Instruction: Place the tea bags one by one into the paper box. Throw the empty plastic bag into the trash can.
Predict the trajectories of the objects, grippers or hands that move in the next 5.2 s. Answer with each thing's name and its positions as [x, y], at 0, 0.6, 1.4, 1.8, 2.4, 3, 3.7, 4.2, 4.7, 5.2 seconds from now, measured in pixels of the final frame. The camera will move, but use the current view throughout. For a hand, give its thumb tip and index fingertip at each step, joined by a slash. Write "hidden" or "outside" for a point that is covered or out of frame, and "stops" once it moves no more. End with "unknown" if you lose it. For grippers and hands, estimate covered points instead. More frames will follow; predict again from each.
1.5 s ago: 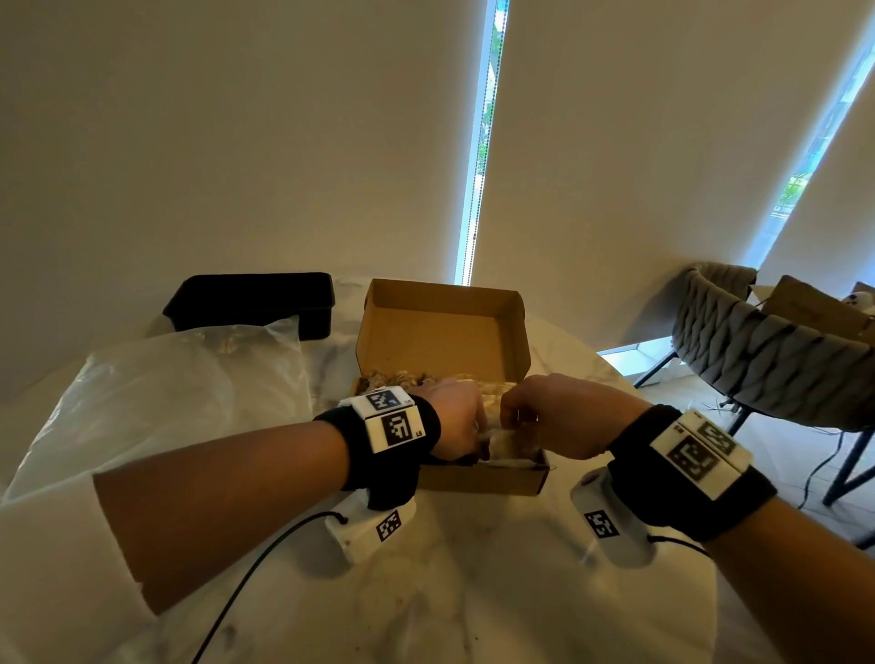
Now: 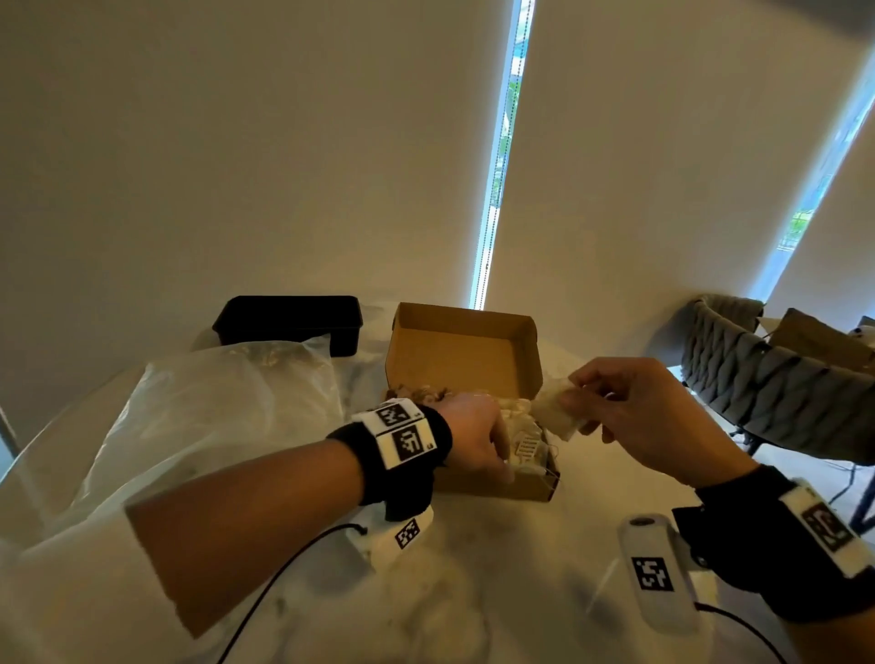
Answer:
pale paper tea bag: [554, 408] [548, 440] [521, 437] hidden hidden hidden hidden hidden hidden hidden
clear plastic bag: [219, 408] [219, 408] [219, 408] [265, 434] [189, 311] [328, 340] [352, 334] [359, 316] [355, 387] [368, 308]
left hand: [519, 470]/[512, 455] [526, 434]/[521, 438] [236, 343]/[245, 345] [147, 445]/[169, 421] [169, 287]/[201, 263] [221, 327]/[221, 252] [297, 289]/[273, 317] [363, 294]/[351, 299] [370, 360]/[388, 336] [316, 306]/[371, 305]
right hand: [561, 391]/[558, 391] [554, 426]/[551, 426] [521, 431]/[518, 422] [396, 407]/[391, 394] [334, 342]/[371, 243] [445, 298]/[461, 235] [396, 321]/[411, 332] [356, 388]/[299, 341] [360, 379]/[362, 305] [362, 369]/[377, 351]

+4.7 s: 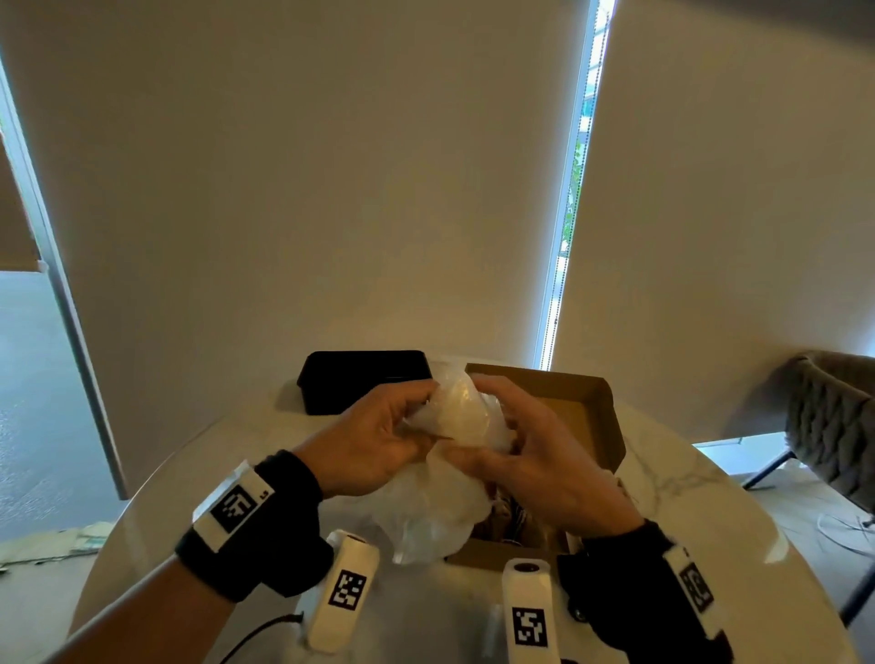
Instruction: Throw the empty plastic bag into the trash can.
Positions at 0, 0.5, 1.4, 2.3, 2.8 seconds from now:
clear plastic bag: [440, 465] [456, 384] outside outside outside
left hand: [452, 433]/[470, 410] [404, 381]/[454, 379] outside/[16, 642] outside outside
right hand: [446, 458]/[448, 381] [444, 443]/[460, 427] outside outside outside

